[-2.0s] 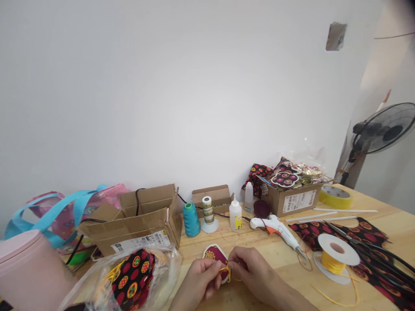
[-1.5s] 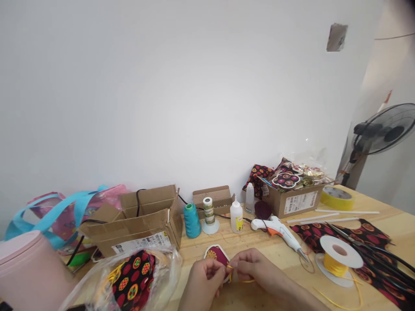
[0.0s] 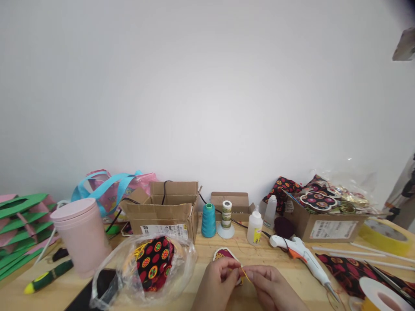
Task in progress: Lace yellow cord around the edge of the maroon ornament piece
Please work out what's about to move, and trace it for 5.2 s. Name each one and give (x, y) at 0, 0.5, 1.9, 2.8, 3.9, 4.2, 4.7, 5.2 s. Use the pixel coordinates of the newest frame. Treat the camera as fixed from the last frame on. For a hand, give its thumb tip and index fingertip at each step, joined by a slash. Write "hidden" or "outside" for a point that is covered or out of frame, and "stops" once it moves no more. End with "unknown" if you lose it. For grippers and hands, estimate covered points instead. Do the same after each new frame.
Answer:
maroon ornament piece with white edge: (226, 261) (232, 265) stops
left hand: (240, 268)/(243, 268) (243, 278)/(245, 277) (243, 274)/(242, 286) (245, 277)/(242, 268) (248, 282)/(243, 271) (247, 279)/(242, 271) (245, 277)/(242, 271) (245, 277)/(245, 279)
right hand: (246, 270)/(241, 279) (254, 264)/(247, 268) (244, 282)/(242, 286) (247, 280)/(239, 280) (245, 278)/(245, 287) (268, 280)/(266, 284) (256, 269)/(254, 282) (251, 274)/(244, 279)

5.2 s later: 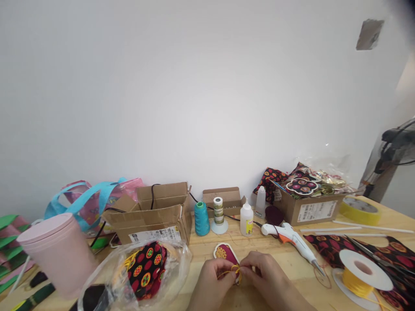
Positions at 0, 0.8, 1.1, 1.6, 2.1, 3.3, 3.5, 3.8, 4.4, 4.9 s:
maroon ornament piece with white edge: (226, 257) (226, 257) (225, 257) (228, 259) (228, 259) (228, 258) (230, 260) (228, 260) (231, 267) (230, 270)
left hand: (239, 270)/(239, 271) (242, 271)/(239, 274) (243, 270)/(242, 274) (237, 267)/(242, 269) (236, 268)/(240, 273) (242, 269)/(239, 269) (240, 264)/(240, 268) (239, 266)/(240, 266) (241, 266)/(240, 269) (242, 278)/(240, 280)
right hand: (244, 265)/(238, 272) (243, 259)/(243, 267) (243, 254)/(243, 261) (246, 252)/(247, 256) (246, 253)/(248, 260) (250, 245)/(252, 253) (249, 244)/(251, 251) (248, 245)/(250, 253) (252, 243)/(253, 249) (246, 247)/(248, 256)

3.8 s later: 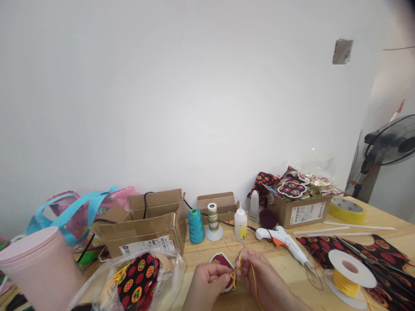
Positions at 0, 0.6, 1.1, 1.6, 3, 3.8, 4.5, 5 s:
maroon ornament piece with white edge: (222, 268) (225, 276) (224, 278) (220, 273) (220, 273) (217, 275) (221, 279) (222, 280)
left hand: (233, 274)/(234, 274) (235, 274)/(234, 276) (237, 286)/(235, 288) (231, 282)/(231, 283) (236, 279)/(234, 282) (235, 278)/(233, 278) (233, 277)/(232, 283) (235, 276)/(234, 284)
right hand: (241, 251)/(244, 260) (245, 249)/(247, 255) (239, 253)/(242, 262) (233, 265)/(232, 262) (232, 268)/(230, 276) (232, 265)/(231, 275) (231, 266)/(230, 276) (234, 267)/(231, 277)

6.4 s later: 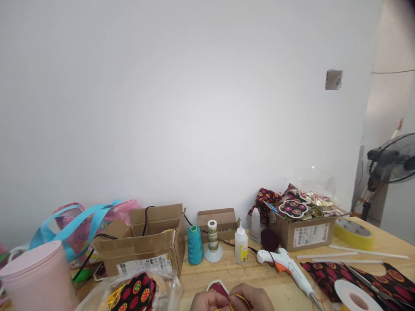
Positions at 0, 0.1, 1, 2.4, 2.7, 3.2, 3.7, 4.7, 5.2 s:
length of yellow cord: hidden hidden outside (234, 310) (236, 309) (236, 309) (232, 302) (236, 307) (234, 307)

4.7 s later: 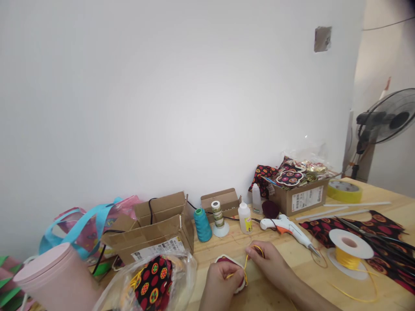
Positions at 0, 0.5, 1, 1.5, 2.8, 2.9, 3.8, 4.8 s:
left hand: (245, 269)/(248, 278) (243, 268)/(246, 276) (241, 263)/(243, 271) (242, 267)/(245, 274) (241, 266)/(241, 271) (241, 267)/(241, 272) (244, 268)/(240, 271) (243, 274)/(242, 273)
right hand: (247, 247)/(250, 261) (247, 249)/(250, 263) (249, 256)/(245, 261) (238, 267)/(231, 266) (245, 270)/(243, 272) (246, 270)/(242, 271) (242, 269)/(238, 279) (245, 277)/(246, 276)

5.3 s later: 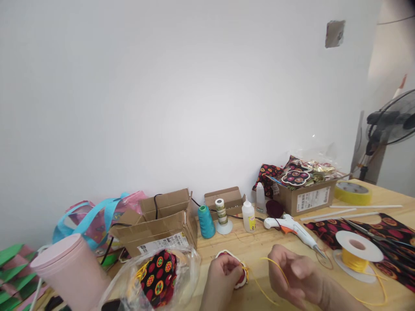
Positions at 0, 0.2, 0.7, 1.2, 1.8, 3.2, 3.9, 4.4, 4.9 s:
length of yellow cord: (254, 263) (249, 274) (245, 269) (244, 270) (244, 266) (244, 266) stops
left hand: (244, 269)/(242, 269) (243, 268)/(243, 268) (242, 269)/(241, 268) (246, 267)/(244, 270) (251, 269)/(247, 270) (250, 270)/(247, 273) (251, 268)/(248, 275) (252, 270)/(247, 274) (243, 269)/(248, 278)
right hand: (282, 260)/(279, 285) (264, 239)/(260, 262) (249, 268)/(248, 273) (252, 265)/(247, 271) (251, 256)/(249, 263) (247, 253)/(243, 262) (247, 266)/(243, 270) (250, 260)/(248, 268) (250, 260)/(249, 269)

